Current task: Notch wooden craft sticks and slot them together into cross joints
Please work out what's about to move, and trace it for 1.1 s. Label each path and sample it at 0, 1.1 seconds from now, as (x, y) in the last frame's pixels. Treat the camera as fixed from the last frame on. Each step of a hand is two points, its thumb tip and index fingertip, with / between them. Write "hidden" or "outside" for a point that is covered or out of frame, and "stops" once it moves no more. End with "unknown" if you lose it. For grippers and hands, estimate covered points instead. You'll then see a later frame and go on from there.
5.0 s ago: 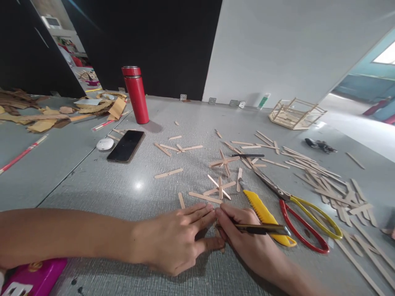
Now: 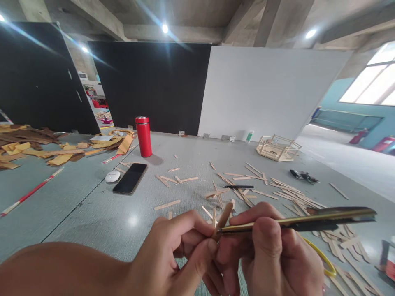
amber craft knife with black end: (296, 222) (329, 234)
slotted wooden craft stick: (224, 218) (205, 196)
left hand: (229, 244)/(220, 255) (209, 202)/(209, 205)
right hand: (263, 211)/(235, 231) (268, 202)/(257, 194)

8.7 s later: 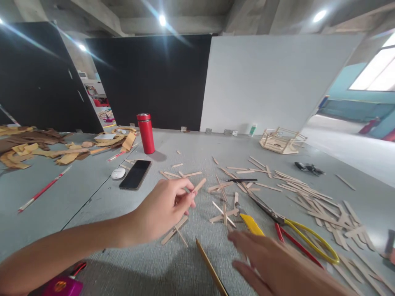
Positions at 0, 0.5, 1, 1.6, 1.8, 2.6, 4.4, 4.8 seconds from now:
bright yellow utility knife: (254, 228) (254, 228) (254, 228) (254, 228) (254, 228) (254, 228) (310, 211) (306, 210)
slotted wooden craft stick: (195, 190) (183, 264) (186, 262) (190, 281) (191, 283) (194, 273) (192, 269) (200, 294)
left hand: (198, 196)/(197, 204) (174, 265)/(178, 276) (180, 262)/(181, 275) (182, 280)/(189, 286) (180, 280)/(189, 288) (189, 271)/(189, 281) (185, 267)/(191, 276) (191, 274)/(197, 288)

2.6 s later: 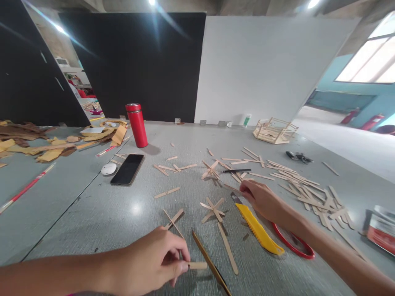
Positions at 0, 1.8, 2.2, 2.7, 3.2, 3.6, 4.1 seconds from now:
bright yellow utility knife: (257, 228) (302, 197) (298, 197) (302, 203) stops
slotted wooden craft stick: (192, 266) (189, 261) (198, 286) (198, 260) (194, 233) (191, 227) (181, 208)
plain wooden craft stick: hidden (242, 255) (242, 255) (236, 242) (235, 243) (229, 257) (231, 239)
left hand: (187, 264)/(187, 273) (182, 260)/(189, 269) (188, 267)/(195, 280) (190, 257)/(194, 264) (192, 236)/(197, 234) (190, 231)/(191, 219) (182, 214)/(181, 200)
right hand: (237, 192)/(237, 189) (298, 196)/(305, 198) (296, 197)/(300, 197) (242, 245)/(241, 253) (236, 236)/(231, 235) (228, 249)/(230, 259) (234, 241)/(226, 243)

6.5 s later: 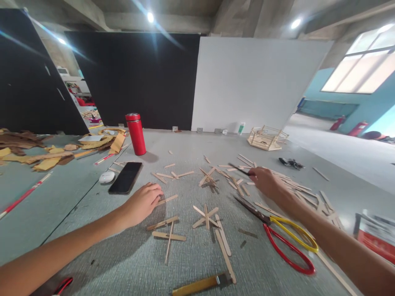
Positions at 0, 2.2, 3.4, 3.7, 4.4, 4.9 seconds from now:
black pen: (242, 170) (251, 172) stops
wooden stick star: (206, 217) (206, 217) (206, 217) (206, 217) (212, 213) (234, 180)
short wooden stick piece: hidden (170, 221) (168, 221) (167, 212) (154, 214) (154, 217)
left hand: (166, 202)/(167, 195) (172, 263)/(183, 264) (154, 222)/(153, 226) (156, 212)/(154, 218) (150, 209)/(147, 206) (160, 203)/(160, 197)

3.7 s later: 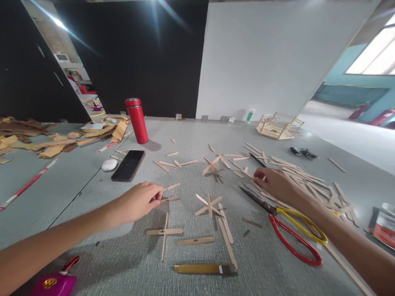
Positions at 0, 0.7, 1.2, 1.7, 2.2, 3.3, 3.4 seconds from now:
wooden stick star: (209, 206) (217, 203) (241, 170) hidden hidden hidden hidden
short wooden stick piece: (170, 200) (157, 202) stops
left hand: (159, 200)/(157, 205) (153, 196)/(150, 194) (163, 191)/(163, 185) stops
right hand: (250, 178)/(249, 174) (221, 196)/(216, 200) (244, 168)/(243, 168) (258, 160)/(254, 157) (277, 190)/(275, 189) (240, 184)/(233, 176) (236, 186)/(230, 177)

